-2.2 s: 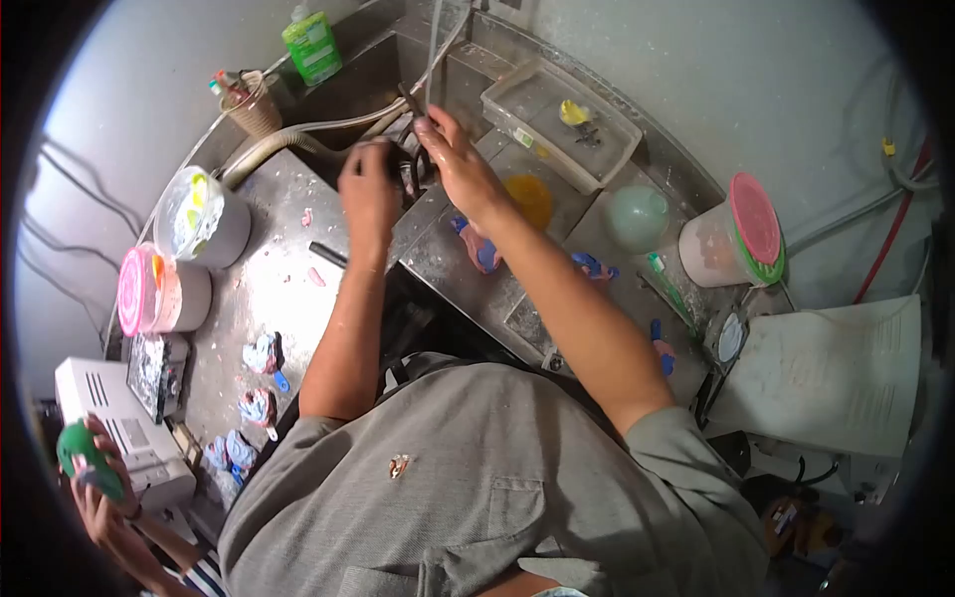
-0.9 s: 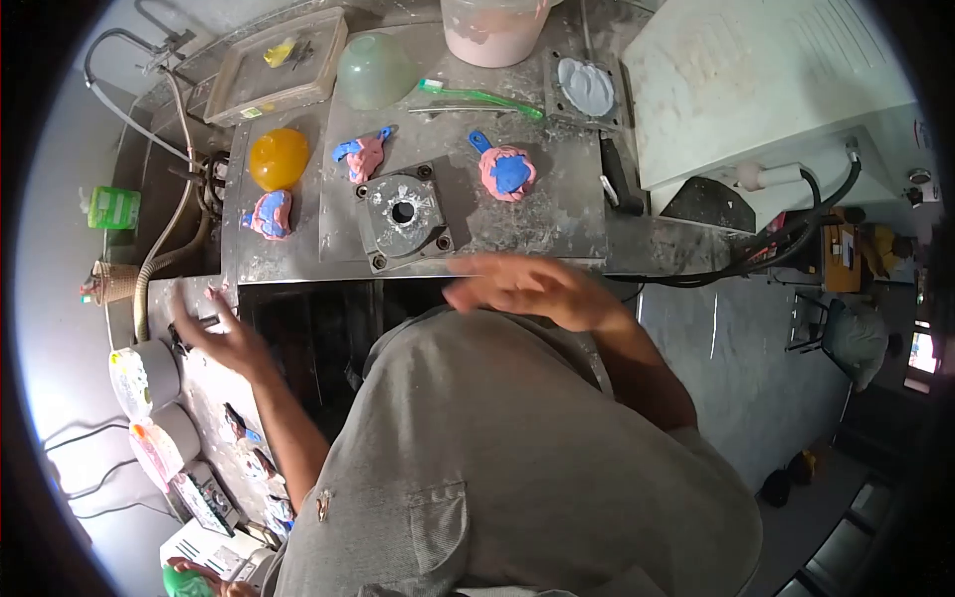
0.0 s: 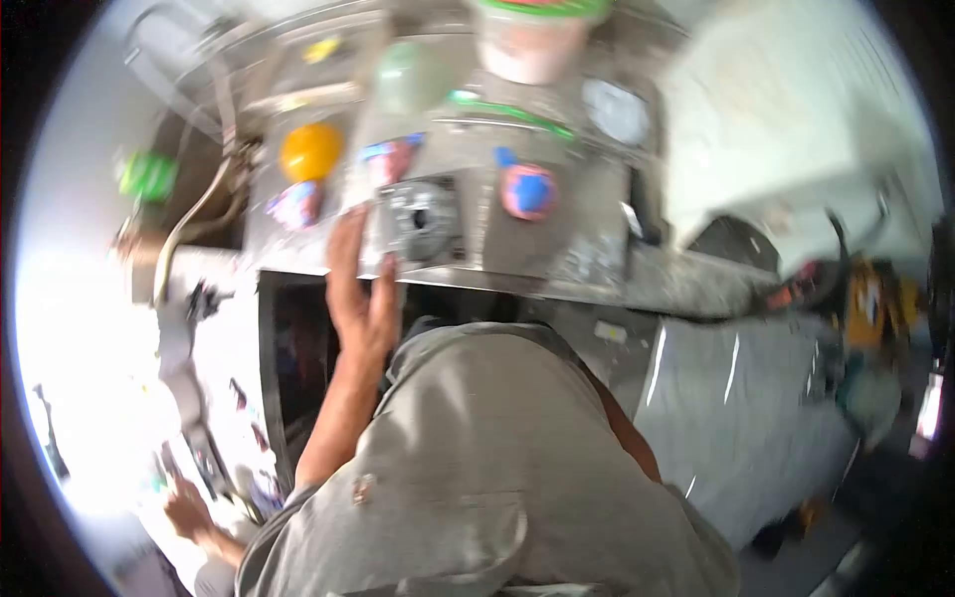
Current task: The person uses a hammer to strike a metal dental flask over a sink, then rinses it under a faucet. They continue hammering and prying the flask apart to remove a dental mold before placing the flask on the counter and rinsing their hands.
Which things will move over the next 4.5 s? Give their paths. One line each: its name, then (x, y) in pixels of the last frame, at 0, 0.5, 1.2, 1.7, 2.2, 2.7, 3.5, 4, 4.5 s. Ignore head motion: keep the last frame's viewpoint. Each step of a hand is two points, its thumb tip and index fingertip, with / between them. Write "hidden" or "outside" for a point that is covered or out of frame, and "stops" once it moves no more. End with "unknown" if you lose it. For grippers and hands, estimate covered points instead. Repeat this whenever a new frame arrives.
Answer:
metal screw clamp press with T-handle: (239, 167) (239, 167) (239, 167) (239, 167) (239, 167) (247, 167) (253, 166) stops
orange-handled claw hammer: hidden hidden hidden hidden (789, 324) (714, 394) (249, 158) (219, 165) (202, 145)
left hand: (388, 255)/(365, 210) (290, 257)/(296, 278) (205, 226)/(208, 217) (222, 204)/(227, 194) (235, 213)/(233, 211) (254, 180)/(225, 181) (253, 156)/(239, 159) (251, 144)/(236, 148) (255, 137)/(237, 132)
right hand: (556, 324)/(546, 326) (534, 310)/(528, 311) (701, 368)/(704, 380) (776, 293)/(782, 286) (776, 327)/(775, 308) (719, 421)/(714, 427) (257, 167)/(268, 151) (226, 164)/(239, 150) (209, 147)/(219, 132)

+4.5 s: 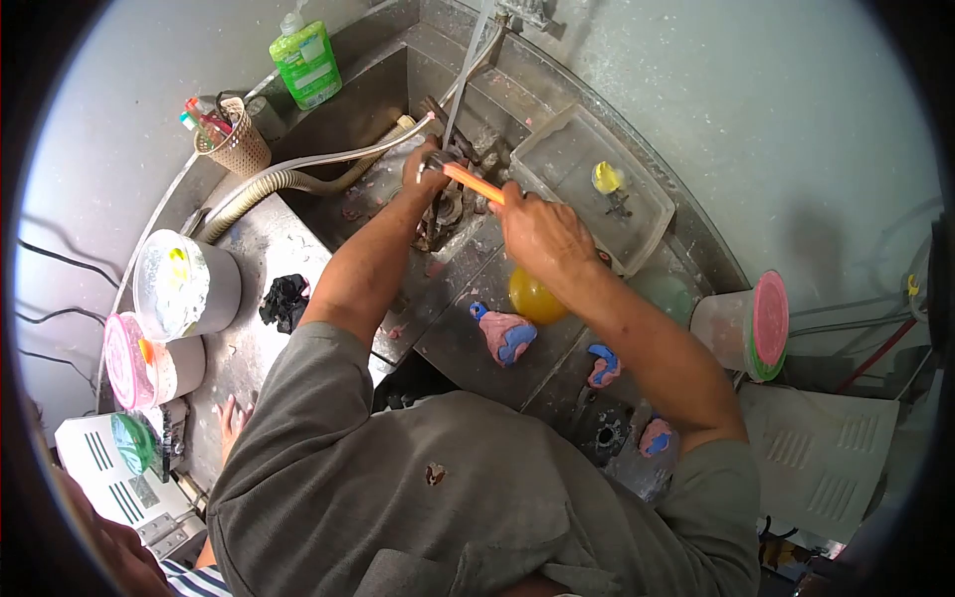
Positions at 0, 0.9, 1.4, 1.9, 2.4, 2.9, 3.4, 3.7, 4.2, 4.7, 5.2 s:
metal screw clamp press with T-handle: (448, 194) (454, 186) (433, 186) (428, 189) (439, 174) (440, 152) (433, 182) (438, 170) (453, 146) (458, 158) (457, 167)
orange-handled claw hammer: (477, 185) (483, 175) (519, 191) (536, 220) (516, 208) (487, 211) (544, 183) (549, 170) (546, 229) (627, 174) (579, 208)
metal dental flask: (445, 218) (447, 212) (428, 211) (428, 214) (428, 215) (427, 219) (426, 224) (432, 210) (452, 182) (451, 190) (452, 193)
left hand: (467, 169)/(450, 139) (473, 156)/(448, 142) (439, 180)/(420, 145) (418, 192)/(388, 171) (443, 152)/(417, 140) (444, 150)/(414, 131) (445, 139)/(418, 125) (448, 135)/(418, 121) (452, 130)/(422, 110) (462, 148)/(440, 118) (458, 169)/(447, 133)
right hand: (493, 208)/(513, 201) (508, 193)/(529, 184) (532, 217)/(552, 218) (550, 244)/(566, 246) (531, 239)/(552, 234) (528, 206)/(547, 187) (572, 177)/(587, 161) (576, 181)/(588, 167) (591, 195)/(605, 190) (635, 199)/(653, 202) (600, 237)/(617, 238)

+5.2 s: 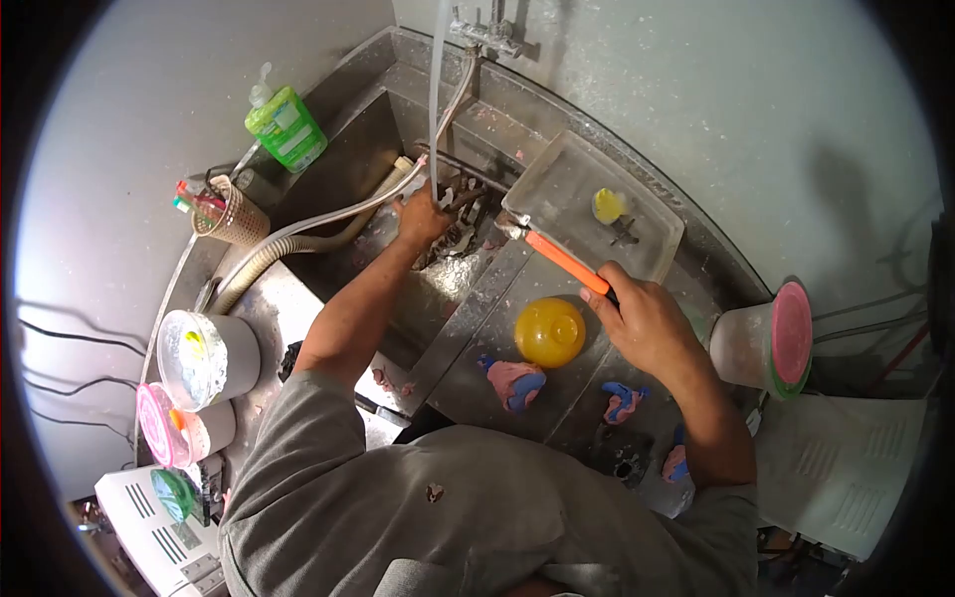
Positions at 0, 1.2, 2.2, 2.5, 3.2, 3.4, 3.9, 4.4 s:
orange-handled claw hammer: (567, 261) hidden (479, 198) (488, 196) (473, 203) (458, 229) (481, 212) (429, 192)
metal dental flask: (451, 240) (442, 246) (432, 245) (426, 241) (428, 241) (421, 249) (431, 240) (430, 244)
left hand: (453, 215)/(438, 179) (441, 218)/(428, 185) (424, 218)/(413, 191) (424, 213)/(414, 187) (424, 215)/(417, 188) (424, 220)/(418, 196) (426, 217)/(424, 178) (432, 217)/(426, 183)
right hand: (591, 291)/(611, 287) (460, 255)/(466, 248) (501, 220)/(517, 199) (521, 225)/(533, 204) (500, 196)/(515, 171) (496, 220)/(514, 199) (508, 193)/(525, 167) (429, 184)/(470, 169)

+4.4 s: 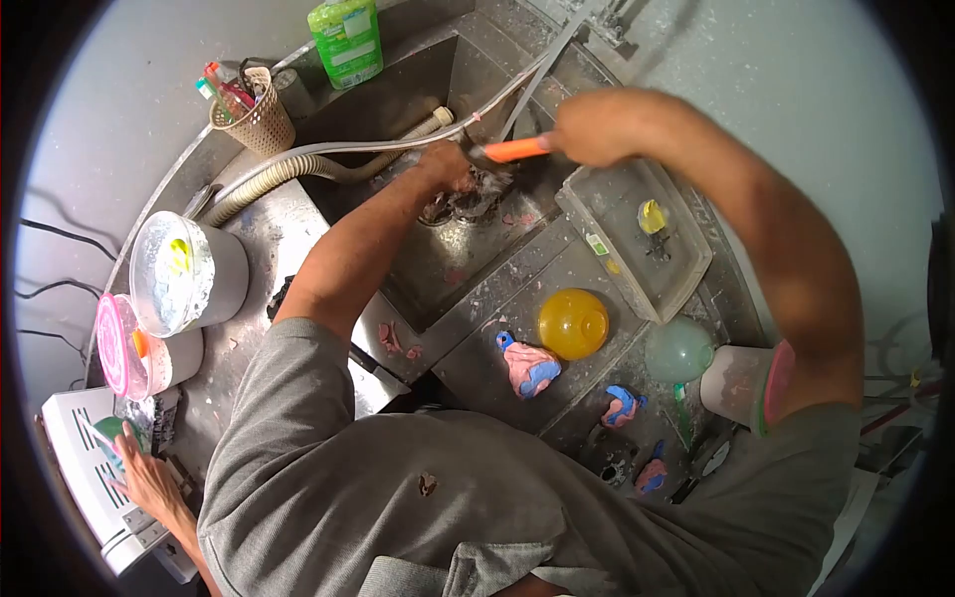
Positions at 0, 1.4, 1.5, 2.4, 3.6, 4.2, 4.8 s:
orange-handled claw hammer: (518, 149) (465, 220) (465, 219) (606, 180) (544, 216) (492, 254) (477, 229)
metal dental flask: (463, 203) (443, 205) (442, 204) (437, 221) (451, 201) (457, 210) (456, 219)
left hand: (472, 176)/(475, 140) (462, 167)/(462, 143) (460, 167)/(460, 142) (461, 177)/(449, 150) (477, 175)/(471, 139) (474, 181)/(466, 141) (473, 199)/(464, 162)
right hand: (526, 142)/(566, 142) (479, 215)/(483, 215) (482, 216)/(484, 215) (629, 218)/(656, 198) (618, 210)/(638, 190) (525, 254)/(532, 236) (496, 217)/(496, 215)

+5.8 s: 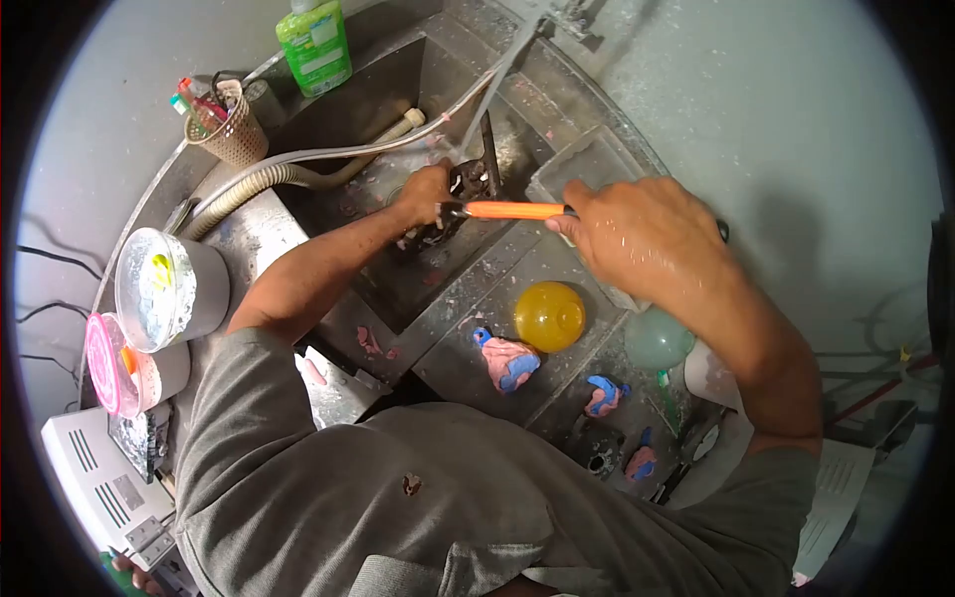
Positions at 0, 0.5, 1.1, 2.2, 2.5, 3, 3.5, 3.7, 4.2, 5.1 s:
metal screw clamp press with T-handle: (460, 194) (458, 188) (432, 172) (448, 192) (445, 181) (453, 180) (463, 187) (450, 181) (414, 185) (435, 174)
orange-handled claw hammer: (515, 210) (561, 189) (555, 142) (494, 101) (550, 132) (434, 239) (440, 228) (442, 222) (460, 217) hidden
metal dental flask: (431, 231) (446, 234) (427, 209) (447, 217) (449, 209) (456, 213) (446, 207) (443, 205) (421, 172) (421, 172)
left hand: (461, 206)/(446, 175) (456, 196)/(446, 164) (429, 178)/(430, 127) (447, 199)/(454, 163) (450, 186)/(450, 138) (454, 185)/(441, 145) (454, 208)/(451, 164) (444, 191)/(435, 149) (398, 162)/(392, 154) (417, 145)/(409, 156)
right hand: (564, 224)/(590, 212) (590, 221)/(613, 211) (592, 171)/(603, 150) (520, 92)/(572, 116) (575, 128)/(591, 120) (464, 245)/(466, 245) (456, 222)/(460, 218) (454, 219)/(459, 219) (479, 221)/(481, 211) (471, 209)/(473, 209)

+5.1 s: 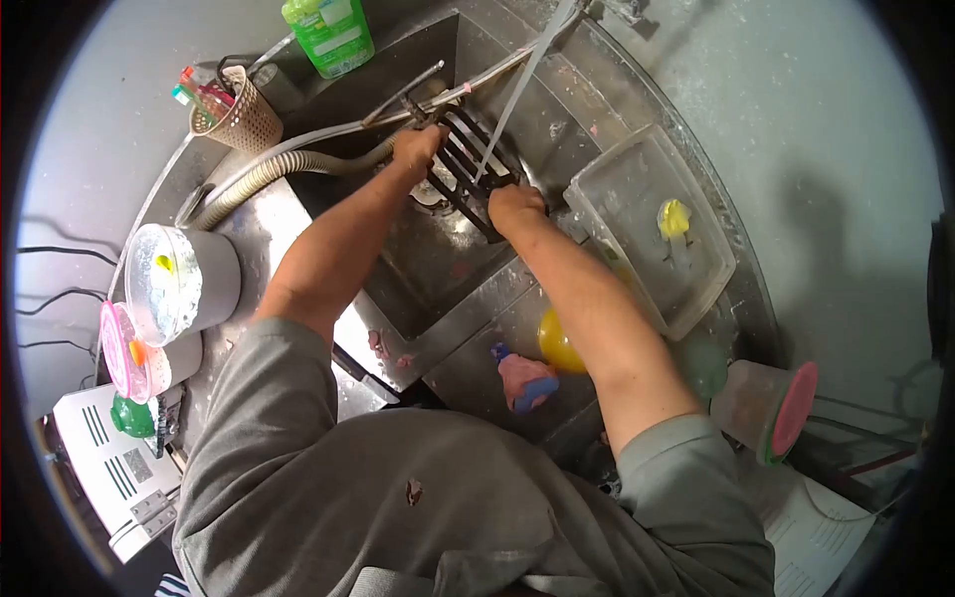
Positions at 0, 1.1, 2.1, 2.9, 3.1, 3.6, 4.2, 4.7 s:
metal screw clamp press with T-handle: (466, 164) (437, 194) (401, 242) (405, 355) (388, 464) outside (454, 557) (458, 495)
orange-handled claw hammer: hidden (601, 274) (653, 475) (668, 530) (664, 556) (626, 579) (565, 563) (553, 538)
left hand: (446, 133)/(437, 143) (438, 161)/(411, 143) (387, 248)/(344, 216) (356, 385)/(312, 353) (316, 496)/(292, 490) outside (430, 590)/(414, 586) (449, 507)/(435, 498)
right hand: (503, 205)/(505, 205) (640, 342)/(648, 354) (633, 526)/(626, 532) (640, 565)/(623, 567) (634, 587)/(620, 588) outside (583, 585)/(591, 582) (565, 562)/(569, 561)

